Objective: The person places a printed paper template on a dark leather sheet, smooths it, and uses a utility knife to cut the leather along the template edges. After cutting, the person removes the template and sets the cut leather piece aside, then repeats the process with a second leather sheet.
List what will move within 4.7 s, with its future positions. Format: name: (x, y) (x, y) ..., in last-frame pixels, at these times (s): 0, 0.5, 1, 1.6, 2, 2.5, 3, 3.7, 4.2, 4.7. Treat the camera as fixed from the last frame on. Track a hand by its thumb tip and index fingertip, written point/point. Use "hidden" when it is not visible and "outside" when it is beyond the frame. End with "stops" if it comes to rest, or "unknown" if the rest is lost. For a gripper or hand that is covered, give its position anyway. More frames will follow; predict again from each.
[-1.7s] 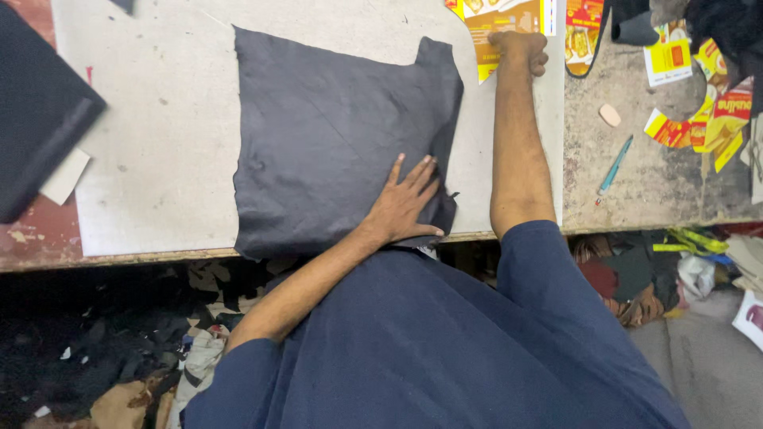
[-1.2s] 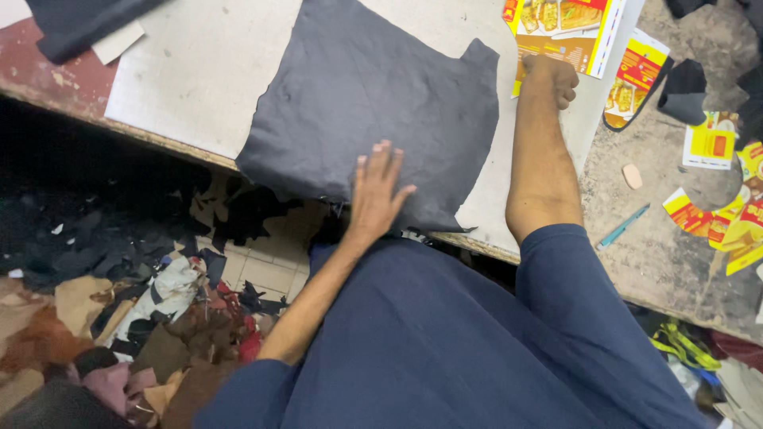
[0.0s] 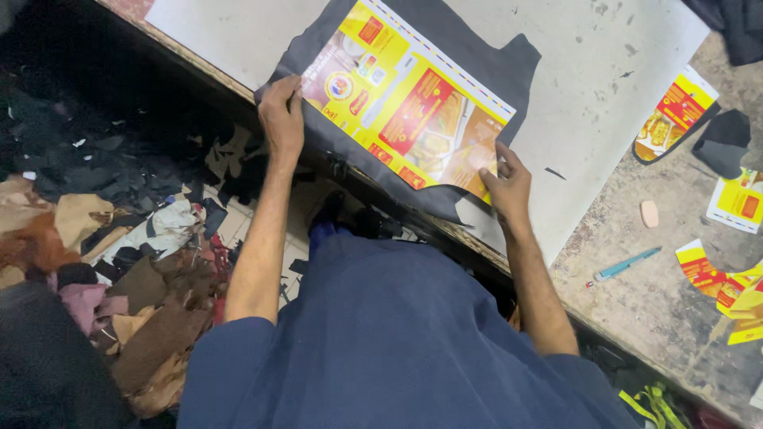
yellow printed paper template: (403, 101) (393, 91) (395, 89) (394, 70) (397, 67) (397, 63) (465, 28) (447, 73) (426, 76) (422, 82)
left hand: (294, 92)/(292, 77) (302, 79)/(304, 61) (368, 97)/(317, 34) (368, 85)/(314, 17) (370, 84)/(321, 15) (390, 96)/(368, 54) (441, 160)/(440, 137) (340, 9)/outside (370, 66)/(355, 17) (366, 68)/(359, 26)
right hand: (481, 170)/(494, 142) (468, 155)/(483, 127) (465, 155)/(482, 126) (500, 158)/(501, 147) (463, 173)/(483, 157) (479, 137)/(485, 132) (482, 126)/(488, 113) (517, 126)/(548, 112) (437, 167)/(440, 154) (450, 178)/(481, 150)

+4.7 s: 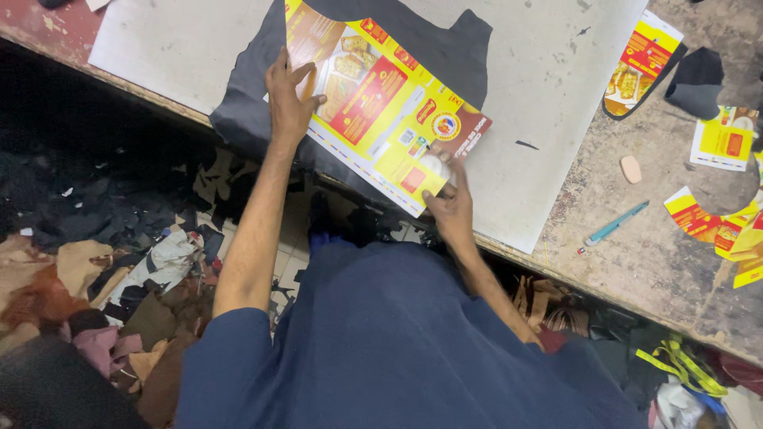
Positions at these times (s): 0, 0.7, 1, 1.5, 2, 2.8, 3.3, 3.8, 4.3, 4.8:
yellow printed paper template: (381, 107) (367, 96) (362, 93) (351, 80) (267, 36) (346, 71) (348, 73) (346, 72) (359, 85) (359, 79)
left hand: (326, 103)/(311, 66) (301, 95)/(293, 52) (281, 64)/(280, 27) (278, 44)/outside (283, 73)/outside (287, 85)/(315, 10) (287, 84)/(317, 12) (288, 84)/(319, 14) outside outside
right hand: (426, 195)/(451, 162) (409, 183)/(410, 158) (408, 183)/(410, 167) (399, 176)/(427, 161) (253, 129)/(249, 82) (387, 159)/(426, 142) (390, 169)/(432, 150) (387, 170)/(428, 152) (440, 140)/(471, 127) (464, 81)/(474, 83)

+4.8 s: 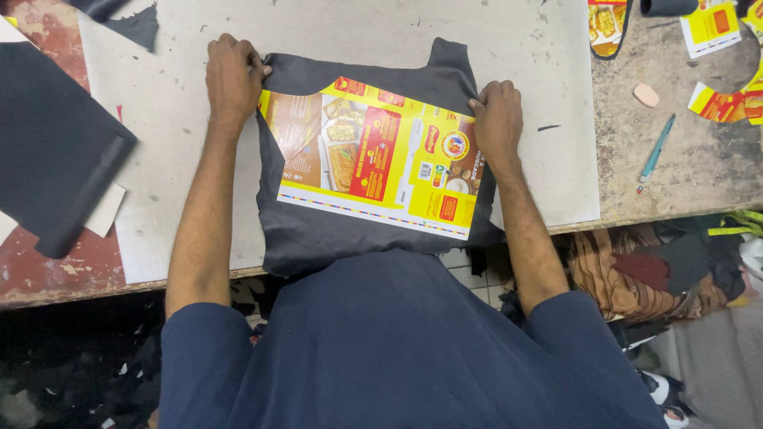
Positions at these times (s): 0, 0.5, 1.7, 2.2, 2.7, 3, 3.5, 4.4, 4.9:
yellow printed paper template: (376, 153) (382, 130) (391, 161) (385, 133) (383, 125) (385, 125) (383, 122) (371, 113) (366, 115)
dark leather sheet: (376, 157) (376, 135) (378, 129) (379, 129) (382, 129) (379, 125) (378, 123) (378, 136) (378, 136)
left hand: (267, 69)/(255, 65) (252, 40)/(245, 38) (324, 123)/(312, 117) (271, 46)/(251, 25) (271, 41)/(254, 29) (259, 37)/(251, 28) (242, 25)/(244, 22) (307, 140)/(309, 58) (309, 144)/(335, 82)
right hand: (473, 102)/(484, 100) (491, 75)/(500, 76) (401, 174)/(419, 130) (401, 143)/(425, 105) (379, 170)/(387, 121) (361, 195)/(357, 140) (353, 186)/(350, 130) (406, 177)/(411, 142) (468, 200)/(465, 171)

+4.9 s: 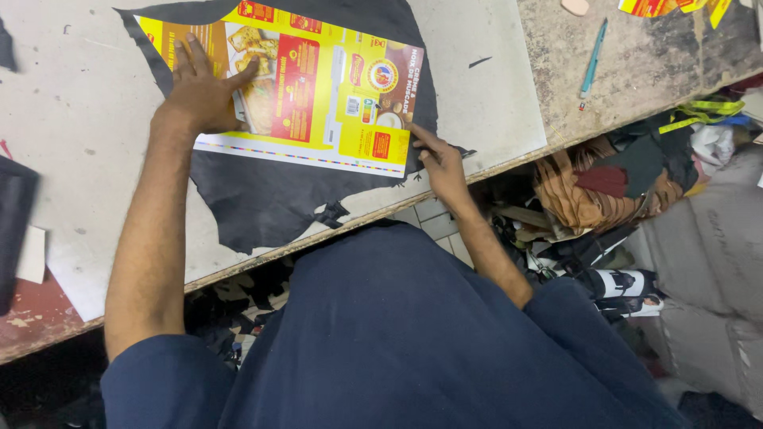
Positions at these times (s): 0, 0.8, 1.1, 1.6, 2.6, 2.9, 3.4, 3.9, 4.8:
yellow printed paper template: (298, 91) (266, 90) (294, 103) (293, 100) (311, 91) (311, 88) (309, 89) (307, 81) (300, 85)
left hand: (249, 133)/(257, 61) (261, 141)/(246, 62) (258, 148)/(239, 66) (259, 147)/(241, 64) (284, 131)/(255, 48) (286, 130)/(257, 49) (286, 129)/(254, 48) (309, 98)/(255, 32) (310, 106)/(248, 34)
right hand: (422, 155)/(412, 127) (328, 188)/(325, 160) (294, 188)/(290, 159) (373, 171)/(399, 125) (416, 136)/(422, 104) (420, 134)/(424, 103) (421, 128)/(423, 96) (425, 121)/(417, 95) (427, 124)/(413, 99)

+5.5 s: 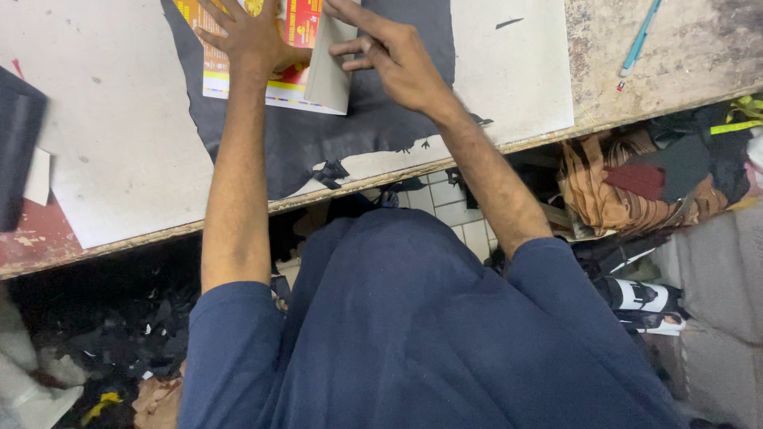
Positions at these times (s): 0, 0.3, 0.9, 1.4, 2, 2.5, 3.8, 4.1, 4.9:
yellow printed paper template: (292, 42) (311, 41) (313, 32) (318, 33) (304, 25) (302, 29) (309, 36) (304, 37) (313, 31)
teal utility knife: (640, 36) (640, 36) (640, 36) (640, 36) (640, 36) (640, 36) (438, 1) (424, 74) outside
left hand: (317, 60)/outside (322, 59)/outside (322, 61)/outside (260, 68)/outside (388, 75)/(392, 3) (401, 93)/(410, 2) (406, 100)/(426, 9) (405, 100)/(426, 8) (319, 40)/outside
right hand: (364, 36)/outside (411, 72)/(416, 42) (417, 109)/(426, 67) (418, 108)/(410, 30) (416, 91)/outside (575, 36)/(596, 13) (438, 16)/outside (418, 91)/(431, 67) outside

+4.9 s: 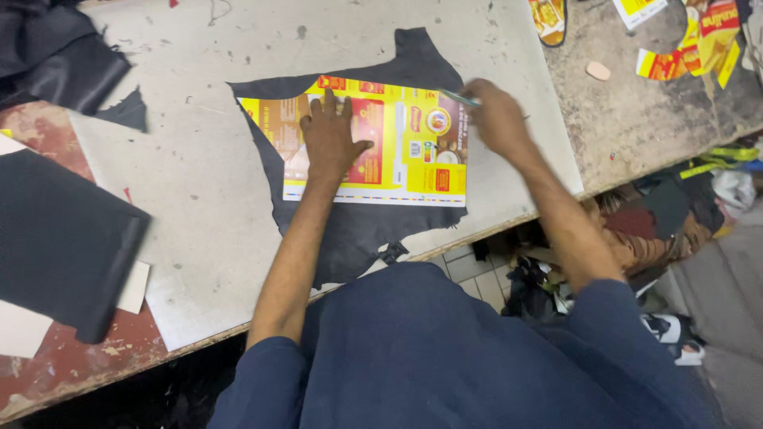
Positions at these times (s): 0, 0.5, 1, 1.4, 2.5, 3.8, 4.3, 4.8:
yellow printed paper template: (364, 141) (365, 144) (365, 142) (362, 138) (372, 138) (376, 133) (385, 139) (387, 140)
teal utility knife: (460, 100) (352, 76) (481, 96) (495, 53) (271, 92) (274, 125) (270, 124) (300, 179)
dark leather offcut with tab: hidden hidden (414, 58) (416, 57) (656, 88) stops
curved dark leather strip: hidden hidden hidden hidden (264, 81) (297, 24) (316, 39) hidden
left hand: (368, 147)/(345, 101) (377, 156)/(355, 103) (375, 157)/(353, 95) (363, 152)/(343, 98) (308, 143)/(262, 108) (270, 83)/(279, 79) (321, 103)/(331, 92) (332, 140)/(353, 130)
right hand: (469, 112)/(465, 97) (337, 82)/(326, 67) (489, 105)/(471, 91) (463, 68)/(456, 63) (279, 97)/(268, 90) (276, 131)/(273, 117) (274, 130)/(266, 116) (300, 187)/(303, 175)

